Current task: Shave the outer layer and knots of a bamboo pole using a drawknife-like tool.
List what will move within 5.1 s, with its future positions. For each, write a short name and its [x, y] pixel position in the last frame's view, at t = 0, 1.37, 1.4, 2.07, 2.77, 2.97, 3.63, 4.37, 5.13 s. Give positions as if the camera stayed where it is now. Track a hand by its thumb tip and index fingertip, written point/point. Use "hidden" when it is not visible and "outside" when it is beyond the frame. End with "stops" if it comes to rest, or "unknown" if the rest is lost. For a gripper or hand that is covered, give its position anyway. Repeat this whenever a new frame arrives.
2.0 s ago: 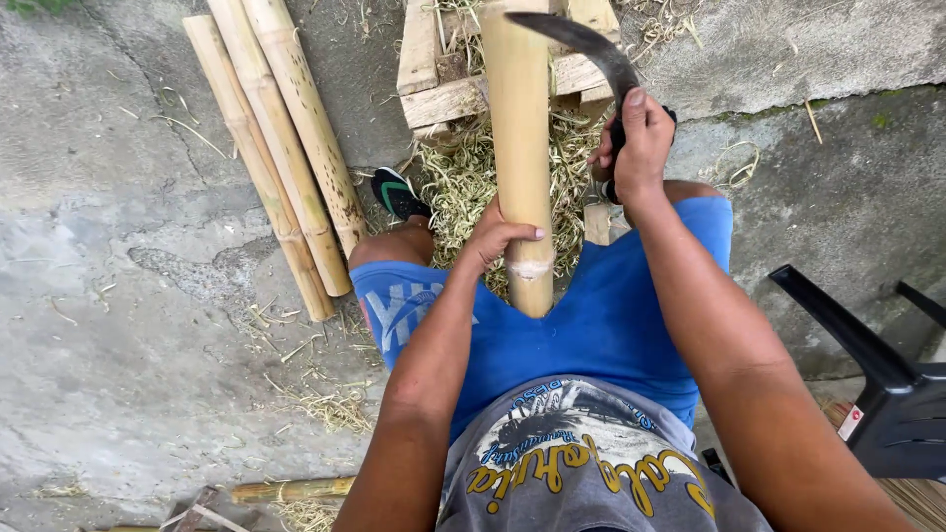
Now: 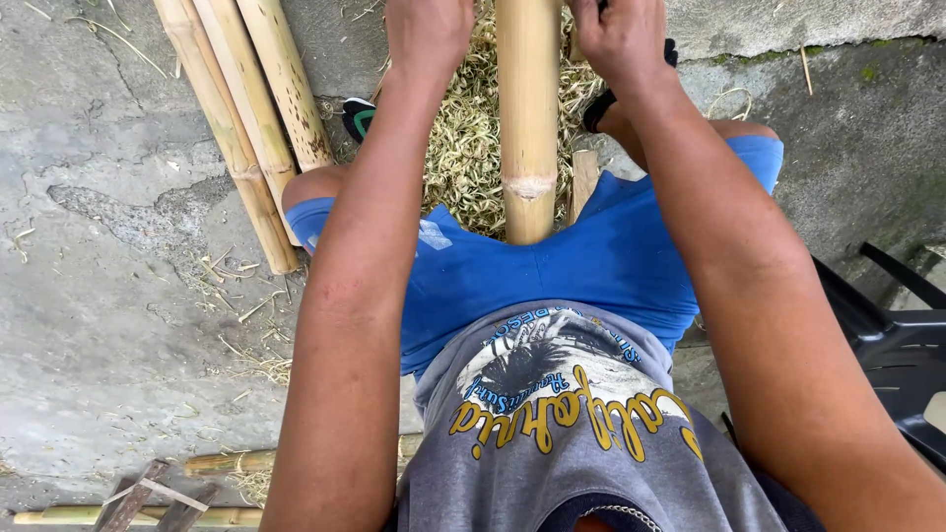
curved dark sickle knife: hidden [541, 39] [542, 47] [540, 199] [518, 23] [521, 58] [520, 187] [517, 143] [508, 69]
left hand: outside [479, 41]/[473, 51] [479, 41]/[473, 51] [493, 203]/[485, 208] [465, 25]/[456, 24] [469, 56]/[461, 62] [474, 191]/[469, 189] [470, 145]/[462, 150] [451, 68]/[439, 73]
right hand: outside [562, 42]/[566, 40] [560, 48]/[566, 45] [557, 196]/[566, 195] [527, 34]/[555, 39] [528, 63]/[559, 72] [531, 189]/[553, 190] [533, 150]/[553, 160] [525, 66]/[539, 77]

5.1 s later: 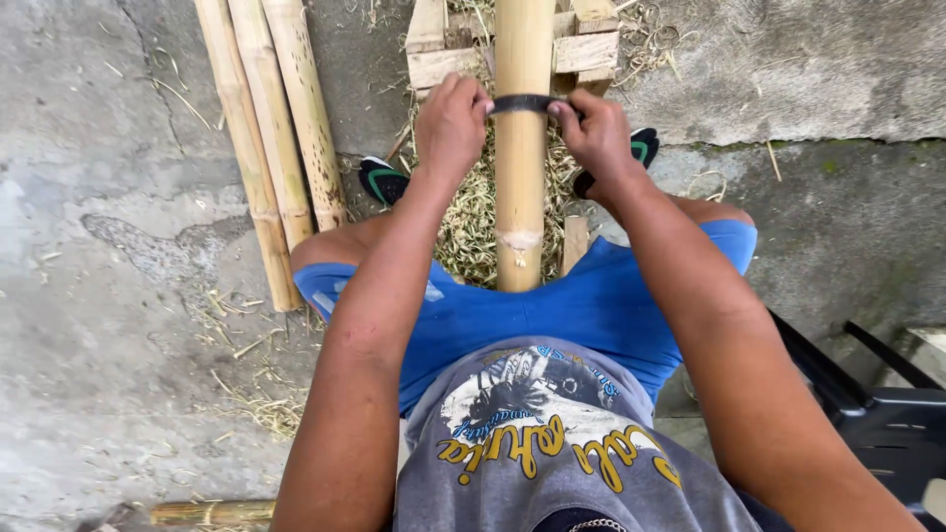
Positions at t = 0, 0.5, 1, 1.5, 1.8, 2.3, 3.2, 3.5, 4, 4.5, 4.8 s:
curved dark sickle knife: [540, 103] outside outside outside outside outside outside outside outside outside outside
left hand: [491, 100]/[481, 103] outside outside outside outside outside outside outside outside outside outside
right hand: [554, 102]/[565, 113] outside outside outside/[588, 14] outside outside outside outside outside/[580, 27] outside outside

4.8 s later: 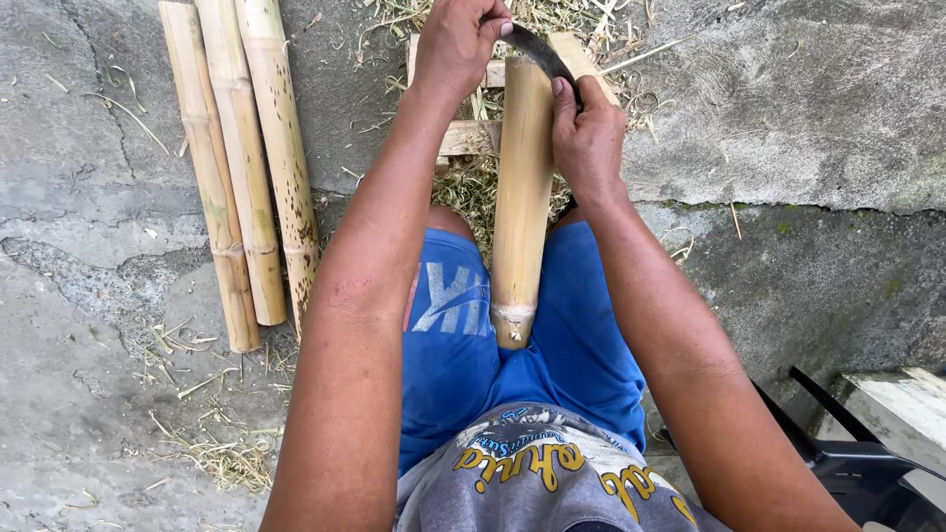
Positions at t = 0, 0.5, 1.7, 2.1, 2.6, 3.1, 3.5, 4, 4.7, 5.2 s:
curved dark sickle knife: [550, 62] [547, 62] [551, 71] [546, 64] [538, 119] [556, 66] [560, 70] [556, 61] [551, 59] [541, 121]
left hand: [508, 22]/[502, 23] [508, 21]/[500, 26] [509, 34]/[503, 32] [504, 26]/[498, 26] [496, 85]/[491, 90] [520, 29]/[511, 30] [520, 31]/[508, 32] [520, 21]/[510, 21] [508, 26]/[500, 29] [501, 85]/[491, 87]
right hand: [560, 80]/[566, 109] [563, 79]/[569, 105] [557, 94]/[564, 113] [554, 84]/[566, 104] [548, 136]/[567, 154] [566, 89]/[570, 113] [569, 93]/[568, 120] [565, 79]/[566, 108] [559, 85]/[566, 115] [553, 137]/[560, 163]

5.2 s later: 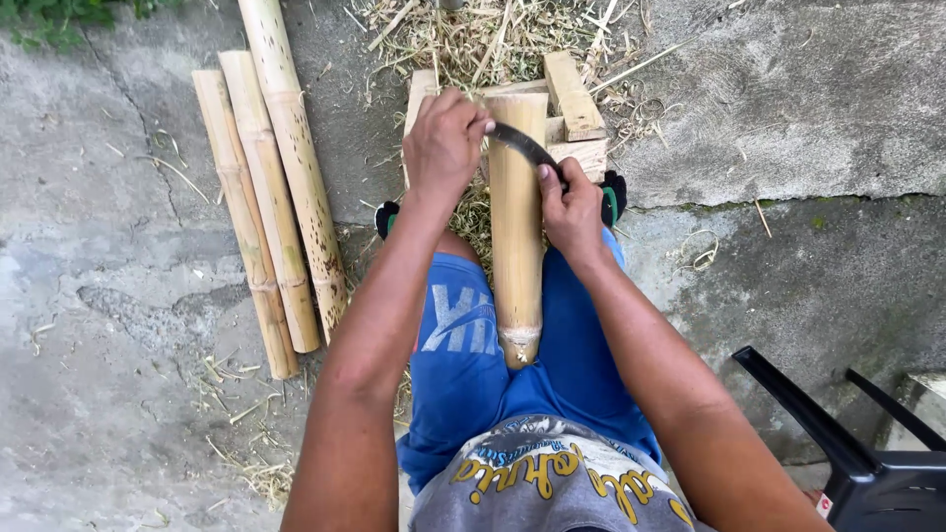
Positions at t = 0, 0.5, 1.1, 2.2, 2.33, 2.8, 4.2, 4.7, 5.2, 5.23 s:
short thick pale bamboo pole: [516, 229] [516, 229] [516, 229] [516, 229] [516, 229] [516, 229] [524, 242] [523, 250] [521, 235] [521, 235]
curved dark sickle knife: [534, 151] [536, 82] [534, 152] [533, 104] [531, 84] [531, 151] [618, 186] [642, 205] [544, 201] [541, 205]
left hand: [492, 122]/[484, 124] [496, 51]/[482, 55] [491, 123]/[479, 128] [483, 82]/[475, 88] [484, 62]/[473, 69] [483, 126]/[476, 133] [561, 271]/[494, 229] [537, 292]/[515, 249] [497, 221]/[477, 196] [494, 211]/[480, 187]
right hand: [546, 165]/[557, 188] [546, 98]/[552, 123] [547, 157]/[552, 175] [545, 117]/[551, 138] [543, 100]/[553, 122] [542, 154]/[554, 173] [630, 219]/[607, 234] [657, 234]/[636, 248] [567, 226]/[564, 241] [562, 224]/[560, 240]

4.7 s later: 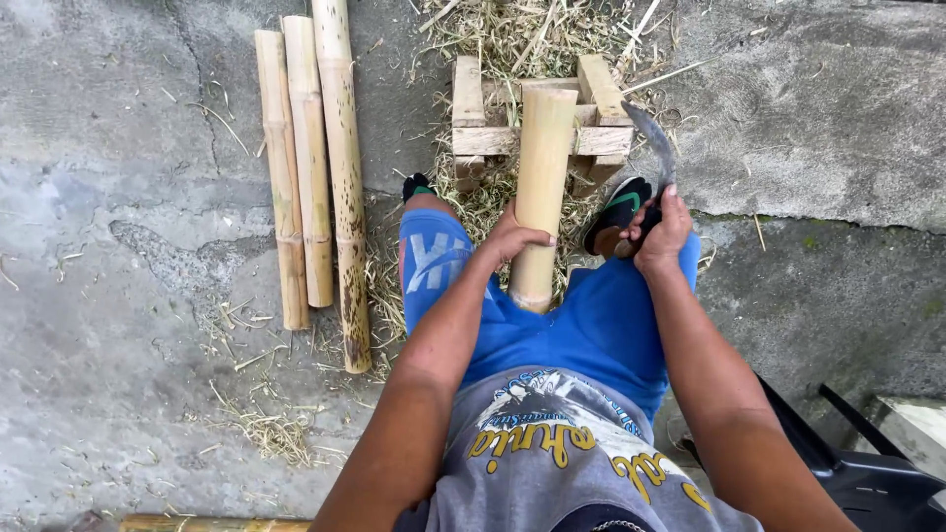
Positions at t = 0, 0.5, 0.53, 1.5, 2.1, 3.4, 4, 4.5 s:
short thick pale bamboo pole: [541, 197] [543, 169] stops
curved dark sickle knife: [664, 155] [569, 141] [566, 140] [575, 57] [576, 64] [568, 86] [569, 69] [565, 107]
left hand: [551, 238]/[532, 198] [522, 150]/[505, 123] [521, 138]/[510, 113] [539, 31]/[529, 31] [537, 34]/[527, 37] [537, 47]/[533, 49] [531, 32]/[523, 36] [522, 73]/[517, 76]
right hand: [676, 184]/[653, 200] [589, 167]/[584, 184] [584, 165]/[580, 183] [588, 76]/[588, 103] [587, 82]/[588, 106] [582, 103]/[579, 128] [582, 81]/[586, 107] [581, 116]/[586, 138]

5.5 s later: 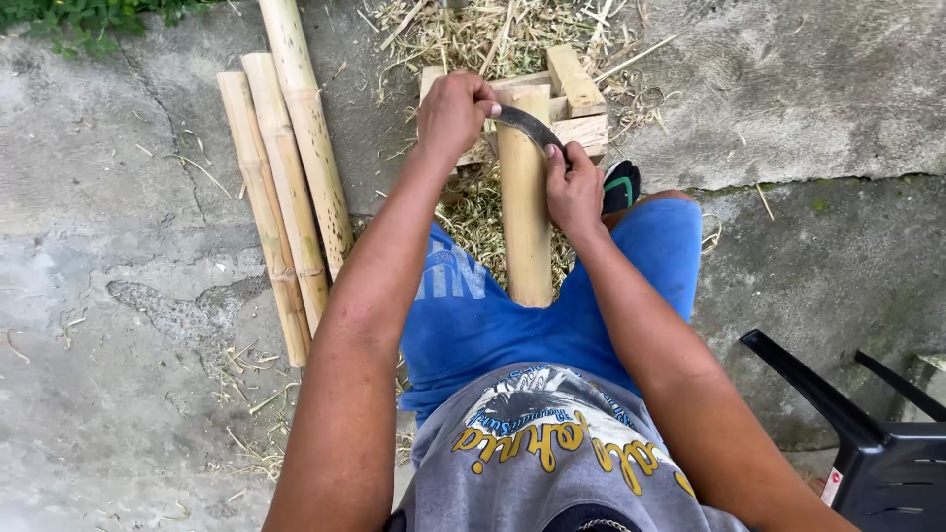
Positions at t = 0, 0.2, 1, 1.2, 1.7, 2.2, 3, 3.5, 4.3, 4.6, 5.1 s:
curved dark sickle knife: [538, 132] [535, 94] [532, 95] [530, 148] [541, 78] [534, 117] [534, 192] [659, 174] [685, 124] [534, 110] [503, 107]
left hand: [492, 103]/[487, 105] [490, 76]/[486, 81] [491, 79]/[485, 83] [487, 126]/[481, 127] [499, 53]/[491, 57] [489, 105]/[482, 109] [486, 182]/[482, 184] [531, 236]/[510, 195] [533, 159]/[469, 139] [544, 171]/[488, 170] [545, 175]/[492, 173]
right hand: [551, 143]/[559, 164] [551, 113]/[560, 135] [550, 112]/[561, 133] [546, 157]/[559, 174] [555, 95]/[561, 120] [551, 130]/[564, 148] [549, 197]/[567, 207] [656, 212]/[660, 218] [631, 190]/[641, 179] [543, 147]/[561, 142] [509, 125]/[540, 123]

